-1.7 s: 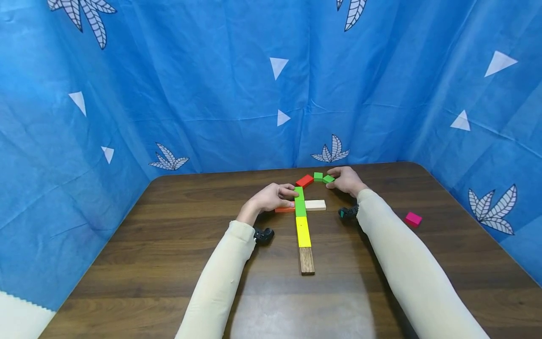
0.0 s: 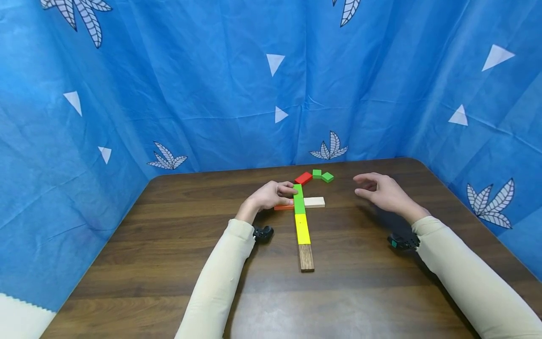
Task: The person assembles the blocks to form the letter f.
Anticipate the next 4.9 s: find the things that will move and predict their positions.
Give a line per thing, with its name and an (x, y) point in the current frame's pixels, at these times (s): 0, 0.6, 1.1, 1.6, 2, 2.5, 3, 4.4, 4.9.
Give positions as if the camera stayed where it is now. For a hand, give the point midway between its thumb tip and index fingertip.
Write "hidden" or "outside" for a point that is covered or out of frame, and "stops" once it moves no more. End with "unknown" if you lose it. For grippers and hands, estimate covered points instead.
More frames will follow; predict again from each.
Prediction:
pink block: (412, 215) (412, 215) (412, 215) (412, 215) (413, 216) (409, 209) (393, 200) (344, 183) (337, 183)
right hand: (356, 186) (382, 193) (399, 203) (411, 214) (413, 218) (407, 210) (394, 202) (346, 184) (339, 183)

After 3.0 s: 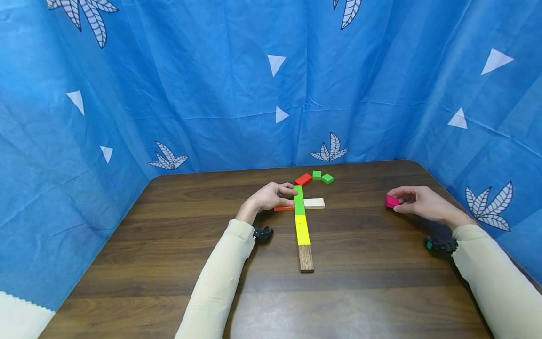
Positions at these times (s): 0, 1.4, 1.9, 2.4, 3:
pink block: (392, 202) (344, 184) (336, 184) stops
right hand: (393, 204) (346, 185) (339, 185) stops

